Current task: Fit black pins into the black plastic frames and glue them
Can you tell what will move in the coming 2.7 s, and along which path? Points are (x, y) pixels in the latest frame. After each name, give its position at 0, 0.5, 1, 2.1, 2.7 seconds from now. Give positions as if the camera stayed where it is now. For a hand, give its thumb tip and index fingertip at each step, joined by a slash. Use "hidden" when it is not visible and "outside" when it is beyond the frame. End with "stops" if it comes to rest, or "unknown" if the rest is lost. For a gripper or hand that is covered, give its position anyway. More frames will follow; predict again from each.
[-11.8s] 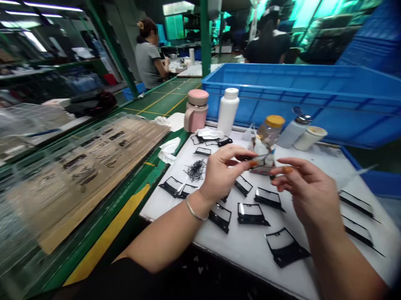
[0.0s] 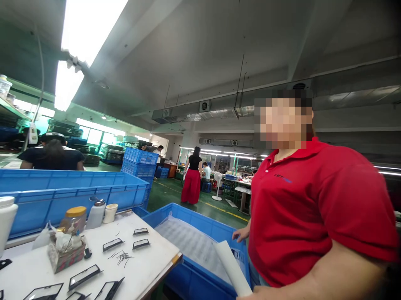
black plastic frame: hidden hidden outside (64, 247) (64, 248)
small white glue squeeze bottle: hidden outside (133, 251) (118, 225) (115, 226)

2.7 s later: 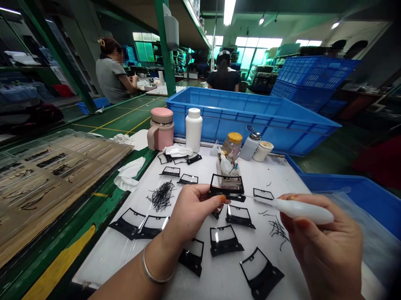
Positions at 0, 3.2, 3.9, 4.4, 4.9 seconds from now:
black plastic frame: (227, 187) outside outside outside outside
small white glue squeeze bottle: (302, 212) (296, 213) (299, 220) (304, 226) hidden
left hand: (227, 197)/(228, 201) outside outside outside outside
right hand: (290, 214)/(294, 203) (290, 218)/(292, 201) (294, 224)/(293, 210) (299, 229)/(293, 213) unknown

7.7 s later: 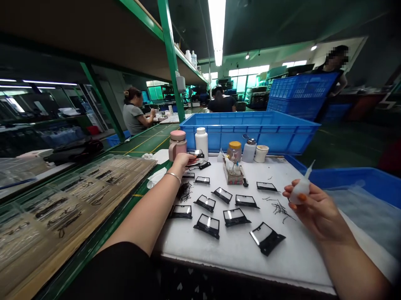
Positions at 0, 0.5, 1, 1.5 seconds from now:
black plastic frame: (196, 155) (201, 145) (253, 191) (231, 169)
small white glue squeeze bottle: (300, 189) (299, 190) (295, 188) (289, 172)
left hand: (193, 152)/(194, 155) (201, 151)/(201, 153) (254, 197)/(256, 202) (232, 174)/(235, 179)
right hand: (295, 193)/(292, 181) (296, 194)/(292, 183) (295, 192)/(288, 183) (294, 173)/(284, 164)

